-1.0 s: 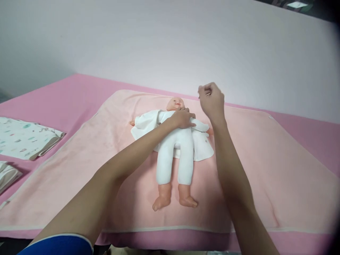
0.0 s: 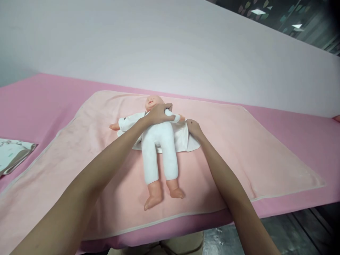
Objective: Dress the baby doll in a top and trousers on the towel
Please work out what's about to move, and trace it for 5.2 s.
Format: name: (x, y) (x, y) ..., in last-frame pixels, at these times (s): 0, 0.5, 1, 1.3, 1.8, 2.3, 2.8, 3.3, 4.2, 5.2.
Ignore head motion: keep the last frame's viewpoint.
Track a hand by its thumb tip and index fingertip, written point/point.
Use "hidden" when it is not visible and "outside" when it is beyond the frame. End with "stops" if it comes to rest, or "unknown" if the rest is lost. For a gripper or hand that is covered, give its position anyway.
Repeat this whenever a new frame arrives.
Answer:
baby doll: (158, 135) (166, 137) stops
white patterned baby top: (182, 137) (181, 131) (142, 131) (162, 131) (161, 131) (162, 130) (163, 131) (163, 132) (159, 128) (163, 135)
left hand: (174, 118)/(167, 115) (180, 116)/(184, 115) (129, 131)/(121, 126) (139, 123)/(137, 125) (139, 154)/(132, 156) (126, 130)/(128, 122) (122, 121)/(127, 118) (155, 113)/(155, 114) (144, 152)/(146, 153) (165, 117)/(162, 114)
right hand: (187, 121)/(188, 126) (183, 120)/(186, 124) (194, 142)/(199, 142) (188, 126)/(193, 130) (183, 152)/(184, 155) (189, 132)/(190, 126) (197, 121)/(193, 120) (174, 115)/(171, 113) (169, 147)/(163, 137) (166, 118)/(166, 113)

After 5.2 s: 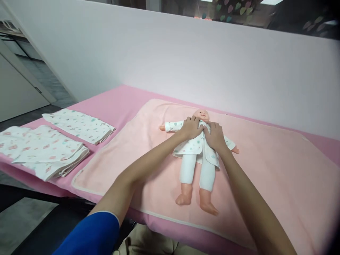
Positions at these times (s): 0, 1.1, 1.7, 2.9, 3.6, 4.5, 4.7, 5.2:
white patterned baby top: (198, 142) (201, 132) (178, 138) (177, 135) stops
left hand: (203, 125)/(200, 122) (186, 127)/(182, 136) (182, 125)/(180, 121) outside outside outside outside outside
right hand: (204, 127)/(204, 123) (218, 144)/(220, 149) (222, 134)/(226, 128) outside (234, 231)/(241, 243) (231, 223)/(234, 231) (231, 222)/(235, 229) (232, 222)/(234, 223)

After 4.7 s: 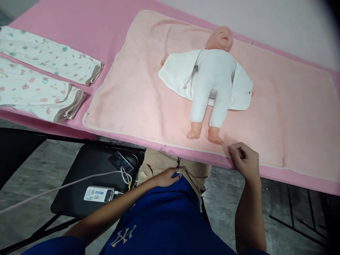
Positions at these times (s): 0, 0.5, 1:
left hand: (184, 176)/(181, 177) (176, 178)/(174, 178) (180, 179)/(176, 176)

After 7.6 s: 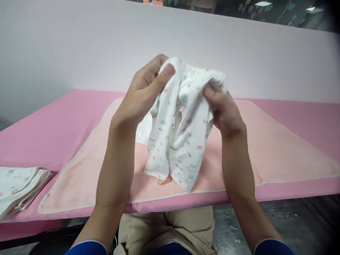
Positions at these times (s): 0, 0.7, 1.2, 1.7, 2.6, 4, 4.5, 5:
white baby trousers with green print: (181, 120) (172, 127) (187, 122) (198, 105) (182, 149) (175, 166) (181, 168) (176, 165)
left hand: (179, 61)/(174, 80) (178, 72)/(169, 90) (179, 90)/(177, 97) (187, 101)/(184, 105) (173, 150)/(173, 144) (153, 160)/(155, 155) (185, 150)/(181, 149) (178, 144)/(176, 145)

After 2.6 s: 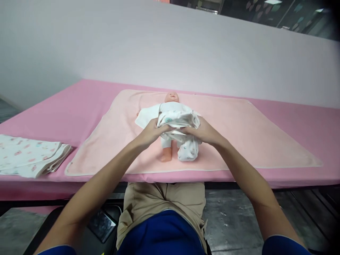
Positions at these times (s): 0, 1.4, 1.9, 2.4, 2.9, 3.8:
white baby trousers with green print: (182, 130) (175, 147) (179, 147) (176, 146) (177, 148) (181, 147)
left hand: (175, 129)/(175, 126) (156, 142)/(158, 138) (184, 133)/(181, 134) (178, 129)/(176, 131) (180, 135)/(181, 135) (179, 140)/(182, 138)
right hand: (182, 129)/(178, 121) (180, 142)/(180, 138) (190, 138)/(184, 141) (185, 139)/(180, 140) (184, 137)/(177, 136) (186, 145)/(177, 141)

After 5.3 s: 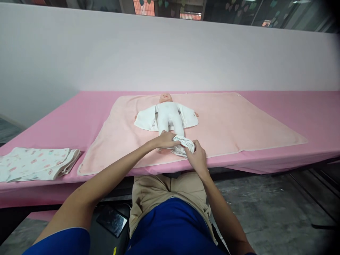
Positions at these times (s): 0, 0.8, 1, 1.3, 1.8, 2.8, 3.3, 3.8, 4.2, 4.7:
white baby trousers with green print: (183, 145) (183, 143) (181, 141) (178, 138) (170, 136) (171, 134) (170, 132) (171, 129) (172, 132) (170, 130)
left hand: (180, 143)/(174, 144) (176, 141)/(176, 133) (177, 139)/(176, 132) (174, 141)/(174, 134) (165, 125)/(164, 130) (161, 118)/(158, 125) (159, 114)/(160, 121) (161, 111)/(160, 118) (162, 120)/(159, 123) (160, 110)/(157, 116)
right hand: (186, 147)/(188, 147) (185, 143)/(184, 141) (184, 142)/(185, 138) (186, 140)/(186, 138) (178, 126)/(182, 128) (175, 121)/(181, 125) (176, 116)/(180, 120) (176, 110)/(176, 115) (174, 115)/(178, 118) (174, 108)/(178, 115)

